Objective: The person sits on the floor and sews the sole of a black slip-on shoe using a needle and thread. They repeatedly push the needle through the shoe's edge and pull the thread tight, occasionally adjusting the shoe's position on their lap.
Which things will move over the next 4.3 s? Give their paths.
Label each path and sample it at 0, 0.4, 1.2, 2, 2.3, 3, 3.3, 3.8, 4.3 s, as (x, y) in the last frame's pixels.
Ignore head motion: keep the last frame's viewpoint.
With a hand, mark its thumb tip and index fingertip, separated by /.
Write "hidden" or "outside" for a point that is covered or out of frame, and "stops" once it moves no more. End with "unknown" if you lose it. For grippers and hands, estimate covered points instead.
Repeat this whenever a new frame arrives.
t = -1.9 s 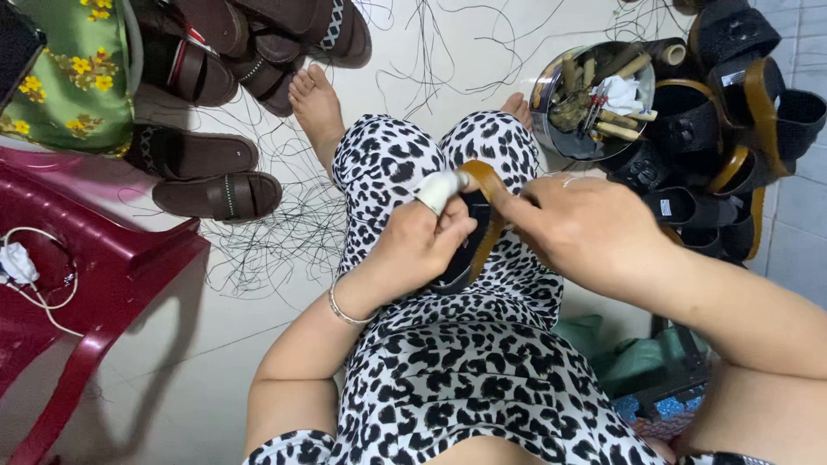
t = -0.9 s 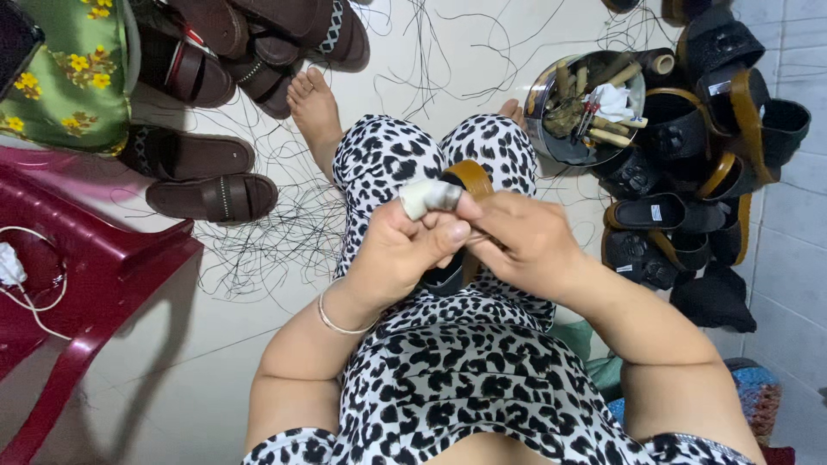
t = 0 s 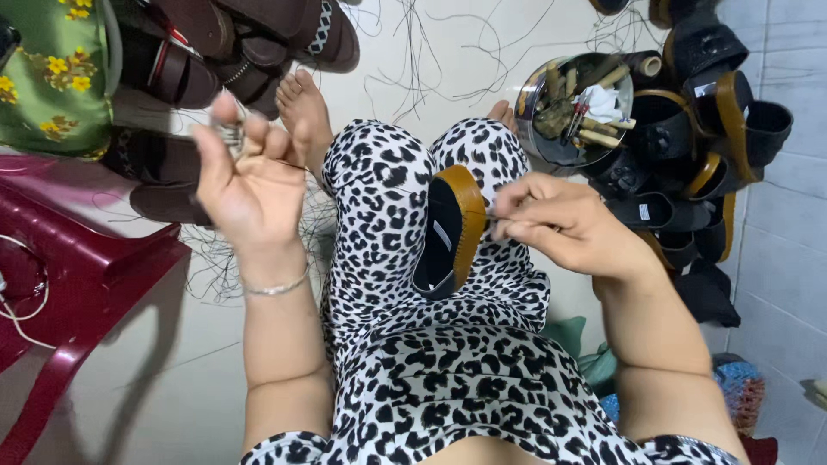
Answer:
black slip-on shoe with tan sole: (450, 232) (450, 232) (451, 238) (467, 228) (467, 228) (484, 218) (485, 215) (471, 212) (476, 220)
wooden-handled sewing needle (awl): (510, 222) (530, 192) (481, 208) (554, 260) (556, 276) (533, 257) (539, 246) (502, 241) (507, 249)
black sewing thread: (375, 187) (397, 192) (373, 207) (389, 239) (452, 256) (476, 242) stops
left hand: (200, 132)/(232, 101) (288, 138)/(319, 122) (279, 223)/(239, 207) (350, 246)/(331, 251) (452, 262)/(409, 208) (496, 263)/(482, 188) (500, 260)/(478, 181) (484, 256)/(472, 244) (474, 256)/(478, 229)
right hand: (509, 225)/(498, 239) (535, 132)/(523, 180) (467, 215)/(456, 152) (514, 245)/(547, 198) (540, 268)/(523, 235) (538, 265)/(513, 246) (550, 266)/(512, 230) (505, 246)/(512, 234) (513, 255)/(510, 234)

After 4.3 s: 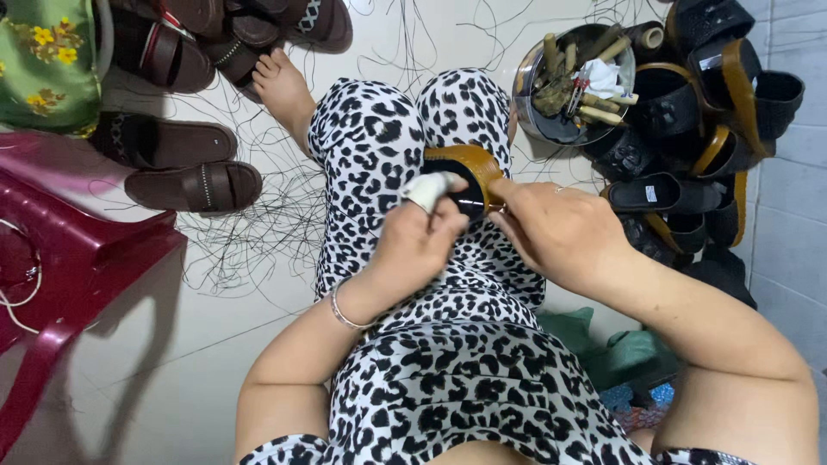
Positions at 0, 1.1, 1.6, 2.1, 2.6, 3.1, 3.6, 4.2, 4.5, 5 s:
wooden-handled sewing needle (awl): (498, 208) (464, 237) (741, 133) (522, 221) (557, 222) (590, 190) (525, 212) (499, 199) (495, 203) (575, 218)
black sewing thread: (465, 200) (454, 226) (433, 229) (382, 185) (461, 209) (375, 208) (461, 209) (468, 203) (459, 206) (510, 206)
left hand: (463, 219)/(467, 189) (452, 237)/(458, 202) (422, 252)/(405, 264) (204, 122)/(243, 112) (435, 188)/(428, 150) (186, 167)/(183, 170) (487, 235)/(462, 148) (492, 228)/(466, 166) (466, 254)/(475, 232) (473, 206)/(476, 168)
right hand: (503, 214)/(500, 192) (465, 241)/(446, 232) (734, 105)/(773, 82) (516, 227)/(502, 244) (564, 168)/(547, 207) (574, 195)/(567, 137) (543, 225)/(505, 200) (499, 212)/(500, 187) (514, 210)/(496, 181) (583, 218)/(540, 190)

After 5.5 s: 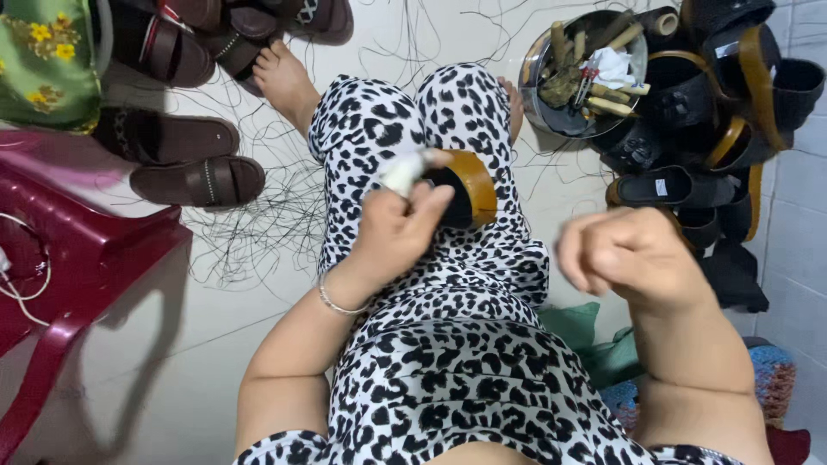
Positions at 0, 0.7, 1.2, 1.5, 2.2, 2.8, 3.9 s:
wooden-handled sewing needle (awl): (567, 230) (551, 246) (543, 218) (539, 205) (557, 199) (530, 214) (506, 198)
black sewing thread: (519, 226) (495, 232) (431, 234) (464, 208) (477, 202) (391, 201) (471, 207)
left hand: (453, 192)/(454, 162) (417, 198)/(405, 159) (418, 243)/(401, 264) (366, 206)/(396, 196) (404, 172)/(411, 150) (251, 156)/(235, 160) (482, 218)/(458, 177)
right hand: (588, 243)/(598, 286) (536, 236)/(505, 238) outside/(814, 56) (514, 196)/(515, 169) (547, 164)/(531, 197) (544, 225)/(510, 193) (505, 211)/(497, 175)

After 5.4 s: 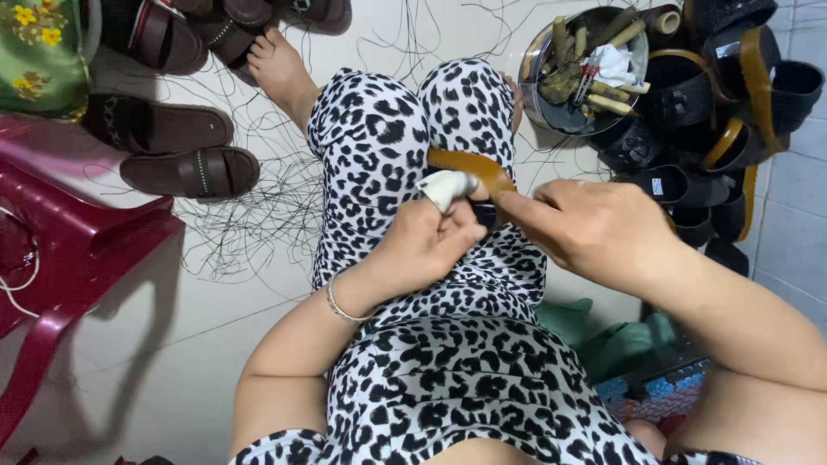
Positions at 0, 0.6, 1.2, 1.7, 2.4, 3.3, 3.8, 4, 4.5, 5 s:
black slip-on shoe with tan sole: (472, 187) (468, 189) (460, 189) (460, 189) (463, 184) (460, 198) (457, 186) (446, 175) (449, 176) (456, 174)
wooden-handled sewing needle (awl): (527, 211) (581, 211) (482, 224) (510, 225) (554, 226) (539, 225) (532, 224) (505, 236) (537, 236) (527, 230)
black sewing thread: (481, 203) (515, 208) (459, 220) (515, 203) (487, 219) (379, 194) (404, 206) (415, 212) (447, 227) (462, 226)
left hand: (475, 225)/(483, 205) (461, 199)/(465, 183) (435, 227)/(435, 195) (264, 164)/(255, 151) (458, 210)/(427, 208) (292, 165)/(297, 179) (461, 243)/(452, 212) (410, 242)/(391, 241) (429, 226)/(377, 169) (483, 240)/(462, 168)
right hand: (523, 218)/(505, 197) (532, 219)/(537, 237) (493, 206)/(483, 207) unknown

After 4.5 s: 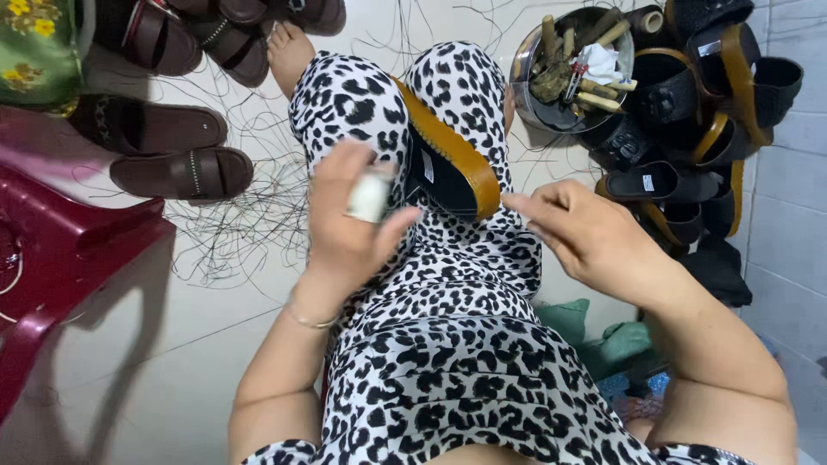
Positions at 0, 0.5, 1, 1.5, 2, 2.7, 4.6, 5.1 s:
wooden-handled sewing needle (awl): (536, 220) (527, 213) (501, 201) (502, 199) (532, 207) (546, 249) (552, 178) (588, 173)
black sewing thread: (446, 209) (461, 211) (464, 213) (466, 214) (476, 191) (491, 229) (409, 182) (368, 195)
left hand: (428, 209)/(375, 151) (482, 226)/(460, 151) (486, 218)/(464, 145) (466, 245)/(466, 226) (472, 221)/(478, 196) (435, 194)/(435, 169) (267, 121)/(309, 122) (197, 158)/(216, 186)
right hand: (535, 225)/(511, 195) (530, 221)/(503, 208) (514, 202)/(504, 195) (494, 205)/(488, 180) (530, 223)/(502, 201) (516, 252)/(514, 265) (543, 145)/(539, 192) (564, 181)/(559, 124)

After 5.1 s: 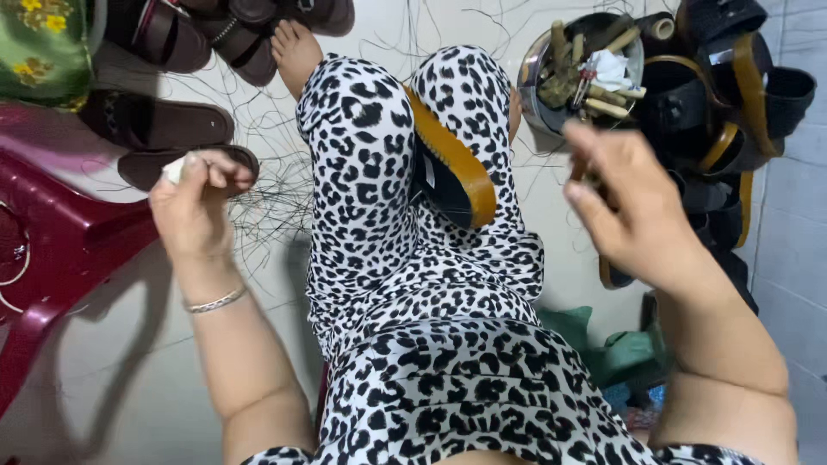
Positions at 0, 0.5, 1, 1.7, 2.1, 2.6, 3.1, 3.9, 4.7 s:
wooden-handled sewing needle (awl): (588, 181) (524, 210) (546, 205) (533, 205) (491, 203) (496, 203) (583, 215) (506, 224) (530, 227)
black sewing thread: (368, 196) (450, 207) (470, 204) hidden hidden (463, 199) (506, 214) (463, 219) (289, 195)
left hand: (198, 157)/(217, 186) (467, 230)/(438, 150) (492, 226)/(461, 149) (485, 225)/(458, 145) (477, 224)/(455, 165) (458, 211)/(459, 198) (446, 194)/(445, 169) (433, 227)/(443, 208) (196, 170)/(236, 142)
right hand: (564, 188)/(560, 130) (534, 221)/(495, 195) (569, 224)/(506, 196) (562, 218)/(502, 190) (493, 205)/(485, 183) (499, 209)/(490, 188) (558, 231)/(546, 182) (503, 199)/(495, 199) (503, 230)/(495, 231)

